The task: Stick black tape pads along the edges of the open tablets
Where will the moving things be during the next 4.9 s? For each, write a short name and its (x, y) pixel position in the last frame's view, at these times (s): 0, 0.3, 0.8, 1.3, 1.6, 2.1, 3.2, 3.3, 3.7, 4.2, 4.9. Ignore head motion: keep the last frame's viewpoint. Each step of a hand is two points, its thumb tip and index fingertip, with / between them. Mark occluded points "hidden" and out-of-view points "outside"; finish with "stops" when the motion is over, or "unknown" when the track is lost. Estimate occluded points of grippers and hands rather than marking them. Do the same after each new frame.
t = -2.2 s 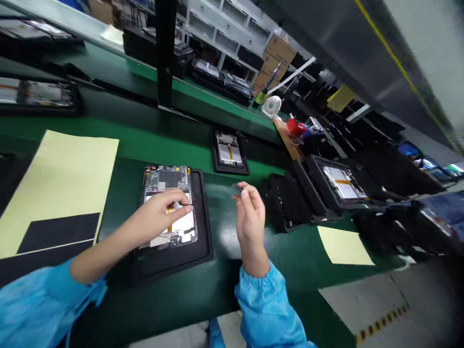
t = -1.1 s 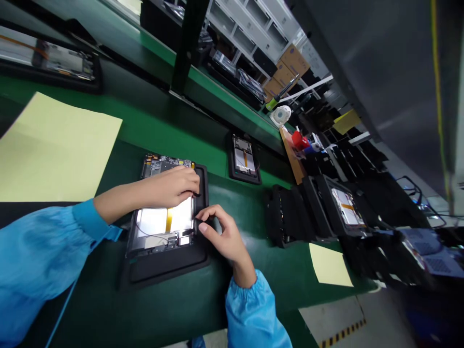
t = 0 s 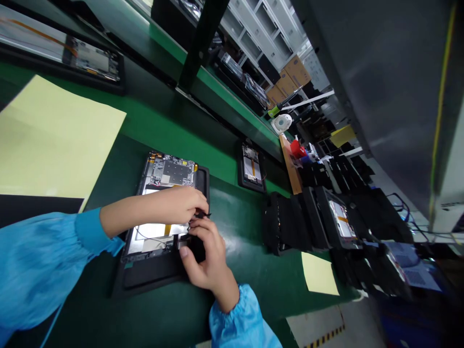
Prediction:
left hand: (192, 209)/(202, 220) (187, 201)/(200, 213) (193, 196)/(201, 202) (192, 194)/(198, 198) (191, 192)/(200, 196) (191, 192)/(202, 194) (192, 194)/(199, 198) (192, 194)/(200, 198) (193, 195)/(202, 197) (189, 194)/(196, 198) (195, 191)/(204, 189)
right hand: (183, 250)/(186, 234) (182, 252)/(182, 238) (193, 226)/(198, 222) (190, 213)/(195, 210) (194, 212)/(194, 208) (191, 218)/(194, 212) (190, 207)/(195, 205) (189, 206)/(197, 206) (197, 206)/(198, 205) (192, 203)/(193, 204) (181, 233)/(184, 214)

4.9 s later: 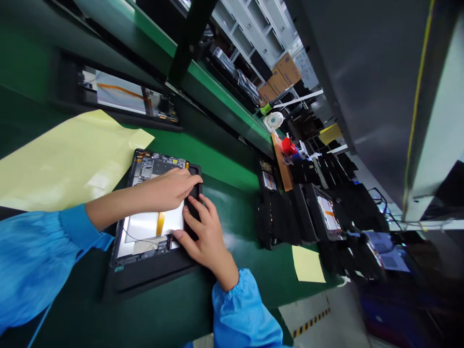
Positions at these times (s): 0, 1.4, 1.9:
right hand: (175, 234)/(177, 215) (188, 202)/(186, 206) (179, 220)/(180, 205)

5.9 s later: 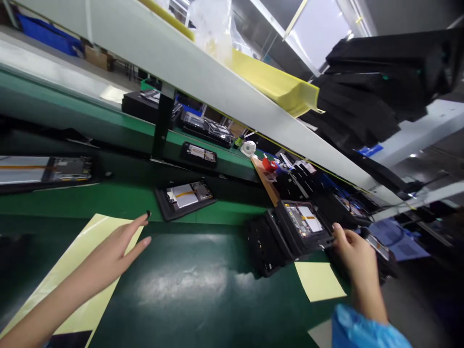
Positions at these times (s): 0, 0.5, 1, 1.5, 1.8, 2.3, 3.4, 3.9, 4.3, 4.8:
open tablet in black foam tray: (186, 197) (189, 197) (188, 229) (130, 312) (129, 309) (131, 297) outside outside outside (177, 339)
long yellow backing sheet with black tape pads: (76, 280) (76, 280) (76, 280) (76, 280) (76, 280) (76, 280) (156, 267) (173, 252) (125, 255) (104, 295)
small black tape strip: (148, 215) (160, 193) (171, 175) (145, 238) hidden hidden (143, 292) (129, 313) (117, 331) outside
left hand: (148, 236)/(148, 215) (167, 191)/(158, 179) (174, 188)/(173, 175) (141, 278)/(144, 244) outside outside (115, 305)/(140, 288) (122, 256)/(130, 239) (63, 281)/(53, 262) outside
right hand: (321, 224)/(325, 240) (211, 193)/(215, 196) (212, 257)/(217, 245) (183, 306)/(183, 291) (175, 305)/(173, 309) (177, 313)/(179, 306) (188, 272)/(190, 267) (193, 293)/(190, 293) (201, 307)/(194, 310) (230, 332)/(229, 330)

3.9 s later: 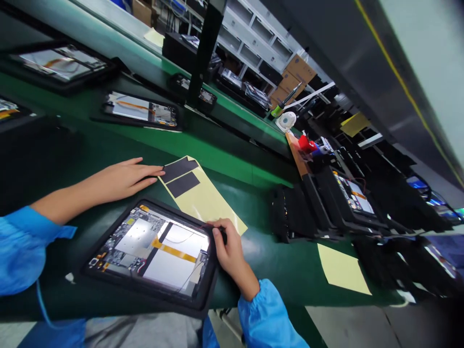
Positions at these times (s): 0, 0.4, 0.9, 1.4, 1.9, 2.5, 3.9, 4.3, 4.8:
open tablet in black foam tray: (156, 253) (159, 263) (195, 264) (220, 237) (204, 221) (204, 213) stops
long yellow backing sheet with black tape pads: (199, 193) (159, 176) (143, 194) stops
small black tape strip: (158, 224) (148, 233) (132, 247) hidden hidden hidden hidden hidden hidden
left hand: (156, 177)/(163, 170) (109, 177)/(102, 164) (136, 301)/(134, 248) (219, 217)/(224, 192) (191, 202)/(198, 183) (186, 247)/(213, 246) (205, 236)/(217, 227) (204, 236)/(217, 229) (204, 236)/(214, 224)
right hand: (216, 230)/(213, 228) (221, 244)/(215, 244) (247, 275)/(244, 275) (235, 269)/(234, 266) (232, 249)/(227, 245) (213, 257)/(207, 252) (209, 246)/(210, 237) (222, 227)/(220, 223) (239, 244)/(236, 248)

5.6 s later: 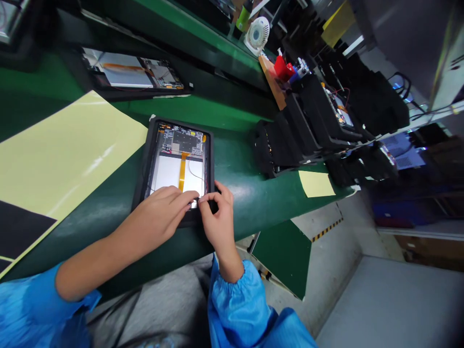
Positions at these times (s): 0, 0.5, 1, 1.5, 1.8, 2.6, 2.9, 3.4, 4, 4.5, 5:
left hand: (187, 205)/(197, 199) (195, 205)/(199, 202) (193, 207)/(196, 209) (192, 209)/(194, 209) (198, 206)/(194, 209) (196, 198)/(198, 204) (195, 201)/(197, 205) (202, 216)/(199, 210) outside outside outside
right hand: (203, 200)/(200, 203) (203, 199)/(203, 202) (207, 199)/(202, 198) (208, 200)/(202, 198) (209, 199)/(204, 194) (213, 198)/(208, 193) (214, 197)/(208, 193) (219, 183)/(216, 178) outside (10, 179)/outside (9, 182)/(3, 192)

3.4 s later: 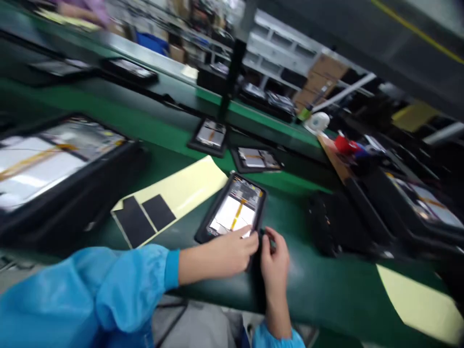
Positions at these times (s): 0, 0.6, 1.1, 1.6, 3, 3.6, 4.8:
black tape patch: hidden (156, 207) (156, 207) (157, 208) hidden (215, 249) (242, 215)
small black tape strip: hidden hidden hidden hidden hidden (270, 213) (270, 226)
left hand: (246, 261)/(244, 255) (142, 222)/(140, 206) (147, 218)/(140, 212) (151, 218)/(144, 204) unknown
right hand: (266, 236)/(262, 230) (160, 196)/(153, 194) (164, 194)/(158, 193) (164, 195)/(160, 199) (221, 196)/(219, 199) (251, 238)/(268, 216) (250, 249)/(268, 230)

